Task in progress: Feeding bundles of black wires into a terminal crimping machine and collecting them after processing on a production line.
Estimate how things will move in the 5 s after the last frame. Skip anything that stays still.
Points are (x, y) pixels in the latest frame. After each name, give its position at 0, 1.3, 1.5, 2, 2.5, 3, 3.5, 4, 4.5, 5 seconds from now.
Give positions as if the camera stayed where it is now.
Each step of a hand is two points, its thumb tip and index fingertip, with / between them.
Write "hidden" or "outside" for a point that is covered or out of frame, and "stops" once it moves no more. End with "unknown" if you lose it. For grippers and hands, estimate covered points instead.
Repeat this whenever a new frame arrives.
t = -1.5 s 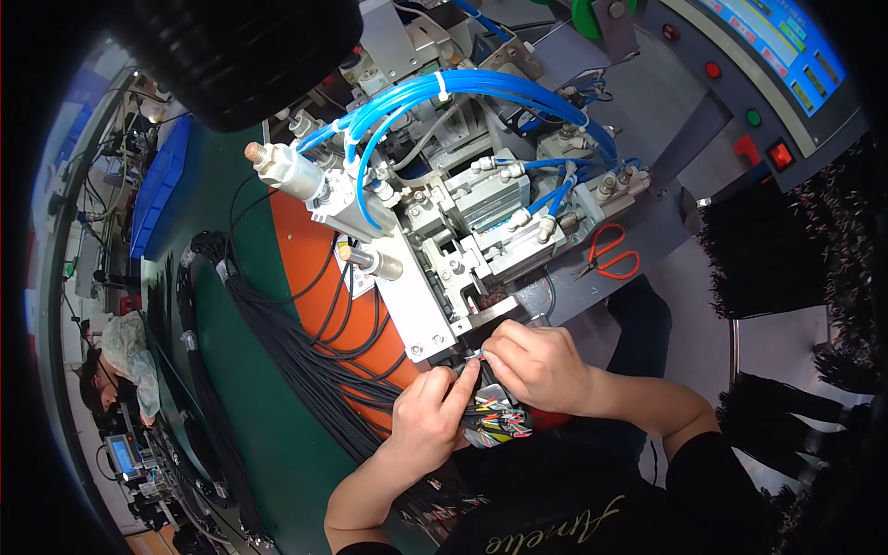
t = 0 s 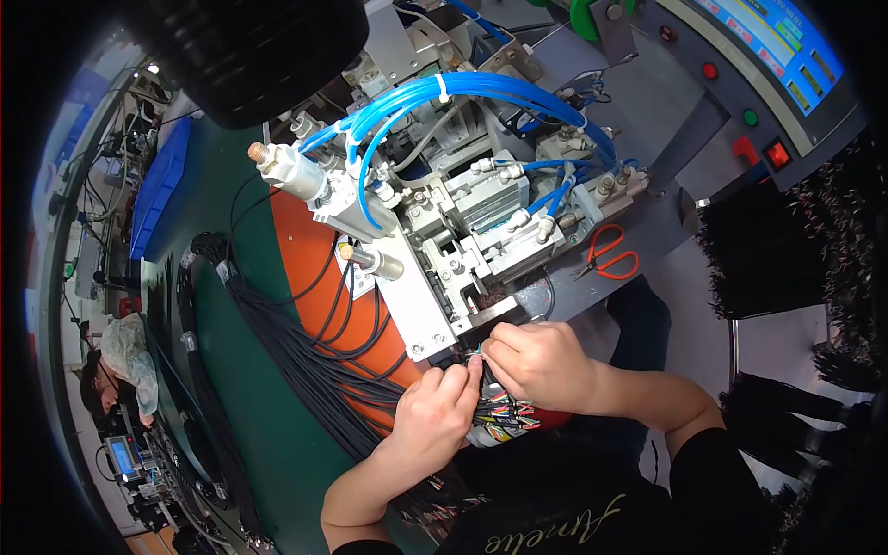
bundle of black wires: (330, 372) (290, 360) (291, 358) (304, 365) (309, 355) (299, 363) (282, 348) (301, 370) (310, 370) hidden
left hand: (462, 406)/(476, 356) (444, 380)/(436, 364) (461, 399)/(453, 384) (465, 380)/(461, 370) (465, 385)/(465, 369) (460, 378)/(464, 367) (455, 380)/(465, 362) (457, 379)/(460, 368) (466, 393)/(464, 377) (434, 358)/(437, 350)
right hand: (492, 361)/(495, 354) (484, 398)/(471, 388) (483, 381)/(470, 369) (480, 365)/(468, 357) (481, 348)/(481, 342) (471, 365)/(457, 357) (470, 359)/(464, 353) (463, 364)/(457, 351) (487, 366)/(469, 363) (783, 310)/(791, 304)

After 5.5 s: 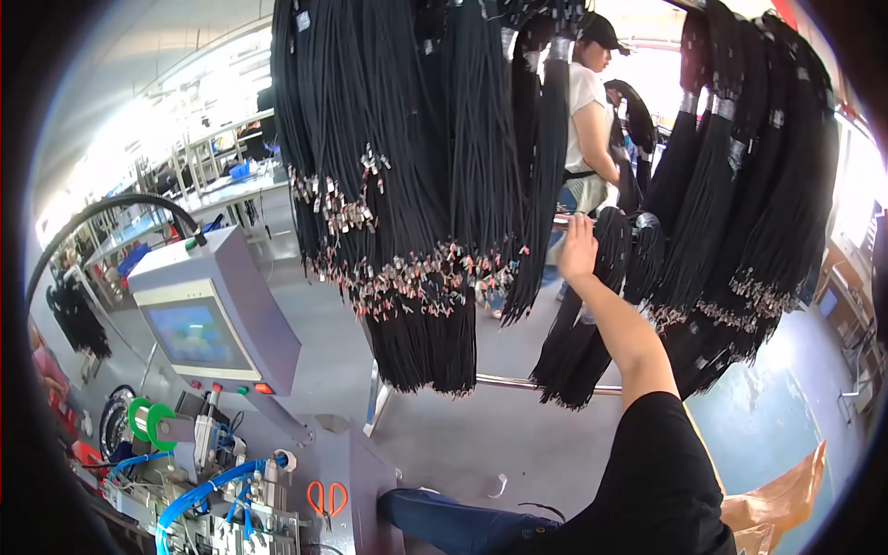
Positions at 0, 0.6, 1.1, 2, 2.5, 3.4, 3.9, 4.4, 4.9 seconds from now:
right hand: (568, 244)/(575, 215) (558, 245)/(571, 220) outside outside outside outside outside outside outside

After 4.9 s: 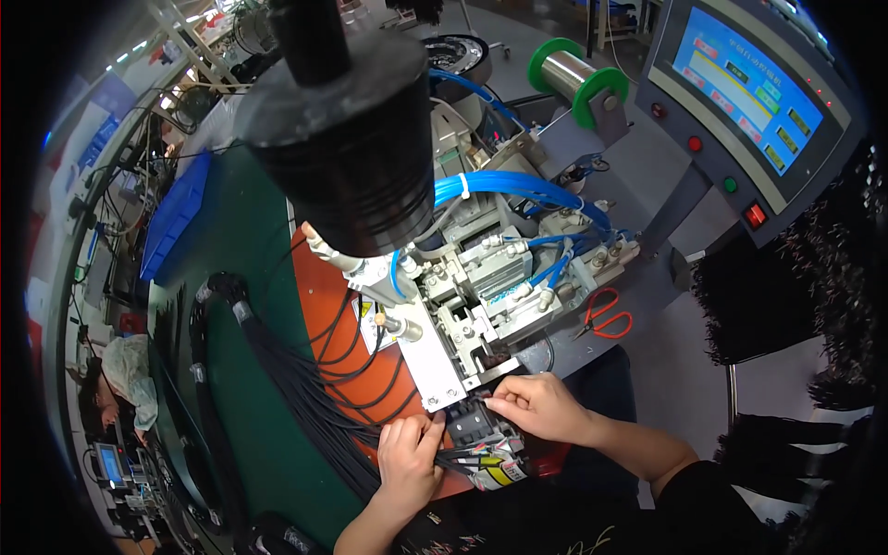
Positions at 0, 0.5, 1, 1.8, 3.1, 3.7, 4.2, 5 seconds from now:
left hand: (439, 443)/(440, 417) (460, 443)/(462, 423) (468, 440)/(473, 416) (474, 444)/(470, 433) (468, 447)/(473, 413) (473, 452)/(483, 411) (472, 446)/(481, 410) (455, 446)/(465, 413)
right hand: (492, 412)/(492, 403) (487, 420)/(474, 410) (494, 403)/(481, 405) (495, 422)/(483, 408) (498, 410)/(500, 406) (496, 412)/(496, 407) (496, 408)/(490, 397) (491, 406)/(495, 400)

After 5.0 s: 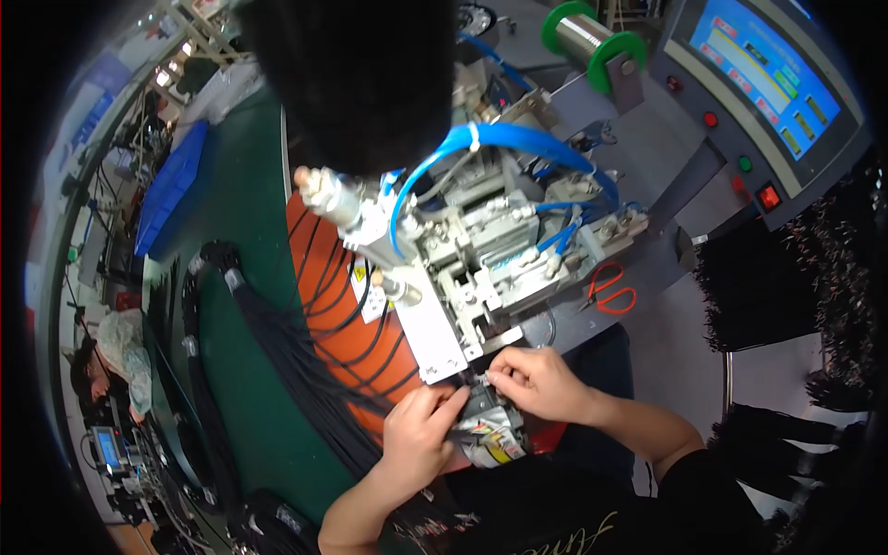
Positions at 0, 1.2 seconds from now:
right hand: (489, 382)/(494, 375) (482, 394)/(467, 388)

